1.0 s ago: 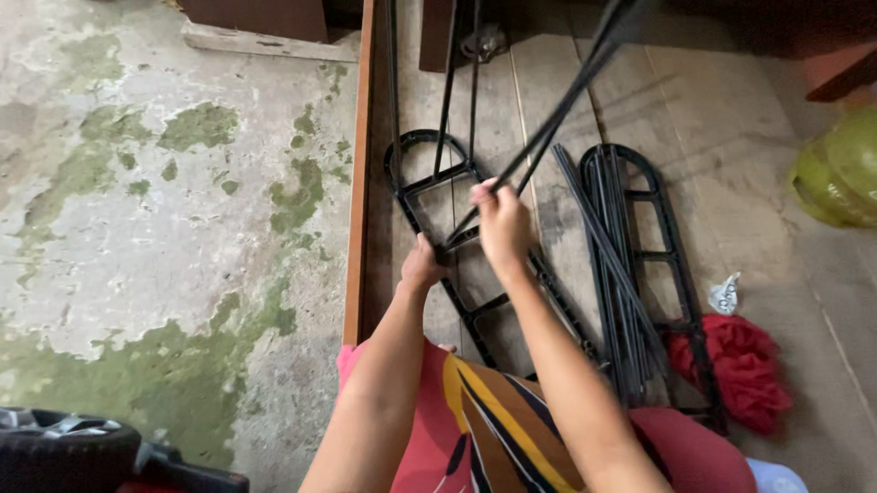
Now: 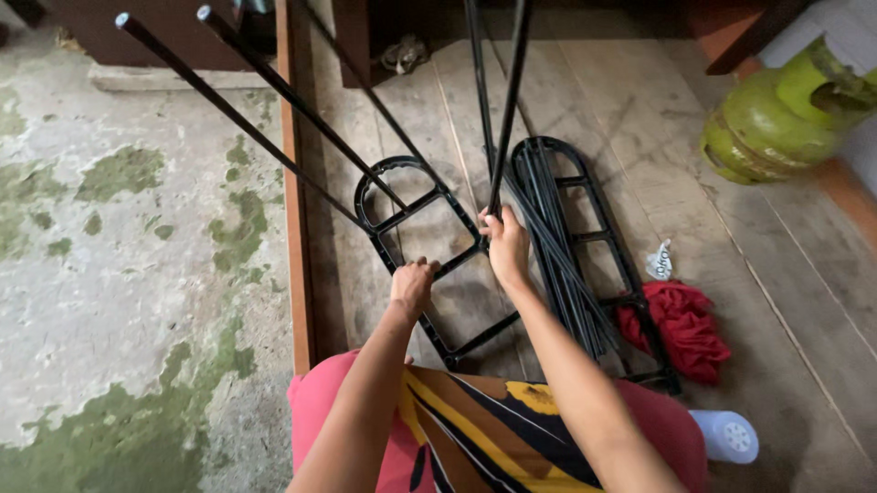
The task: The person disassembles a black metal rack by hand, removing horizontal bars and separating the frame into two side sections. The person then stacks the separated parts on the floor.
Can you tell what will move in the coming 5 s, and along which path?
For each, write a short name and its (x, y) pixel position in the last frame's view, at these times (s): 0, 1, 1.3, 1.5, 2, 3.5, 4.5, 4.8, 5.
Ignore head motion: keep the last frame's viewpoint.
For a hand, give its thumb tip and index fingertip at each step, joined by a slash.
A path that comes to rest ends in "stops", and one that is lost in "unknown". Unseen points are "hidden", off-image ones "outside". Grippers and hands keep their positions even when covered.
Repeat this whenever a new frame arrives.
pair of black metal rods: (499, 130) (545, 234) (543, 236) (540, 237) hidden hidden hidden hidden hidden
black metal rod: (247, 126) (247, 126) (247, 126) (247, 126) (247, 126) (282, 55) hidden hidden hidden
black metal rod: (304, 112) (304, 112) (304, 112) (304, 112) (304, 112) (559, 122) hidden hidden hidden
black metal rod: (377, 103) (377, 103) (377, 103) (377, 103) (377, 103) (481, 57) hidden hidden hidden
bundle of black metal rods: (562, 260) (562, 260) (562, 260) (562, 260) (562, 260) (562, 260) (553, 249) (558, 242) (560, 242)
left hand: (422, 285)/(436, 271) (432, 284)/(446, 274) (434, 275)/(436, 264) (412, 259)/(412, 250) (376, 228)/(356, 212) (382, 175)/(380, 178) (552, 281)/(539, 285) (515, 290)/(518, 282) (418, 280)/(387, 277)
right hand: (490, 216)/(487, 213) (579, 278)/(585, 262) (575, 277)/(578, 260) (569, 273)/(582, 257) (443, 222)/(445, 201) (449, 160)/(448, 159) (560, 272)/(576, 238) (563, 295)/(575, 260) (572, 294)/(582, 261)

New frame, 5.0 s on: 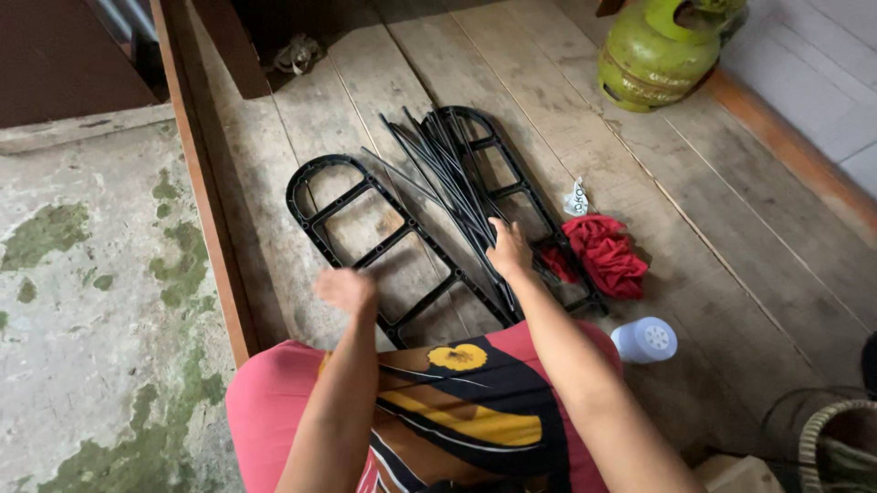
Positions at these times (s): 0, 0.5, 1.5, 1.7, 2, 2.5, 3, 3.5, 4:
black ladder-shaped rack side frame: (386, 249) (408, 240) (368, 227) (357, 223) (357, 216) (396, 212) (431, 224) (379, 231) (370, 234)
black ladder-shaped rack side frame: (518, 205) (518, 205) (456, 219) (445, 221) (451, 224) (451, 224) (451, 224) (383, 239) (377, 243)
bundle of black metal rods: (463, 205) (468, 209) (406, 218) (406, 218) (406, 218) (406, 218) (406, 218) (352, 219) (345, 222)
left hand: (348, 272)/(314, 276) (376, 266)/(375, 272) (339, 203)/(329, 190) (345, 191)/(329, 174) (341, 178)/(331, 170) (374, 255)/(377, 263) (405, 254)/(416, 259) (348, 257)/(336, 265) (337, 255)/(314, 250)
right hand: (491, 251)/(493, 219) (486, 244)/(495, 223) (498, 232)/(502, 218) (483, 234)/(488, 214) (417, 224)/(419, 214) (433, 228)/(438, 213) (492, 243)/(498, 226) (428, 266)/(436, 240) (441, 260)/(434, 236)

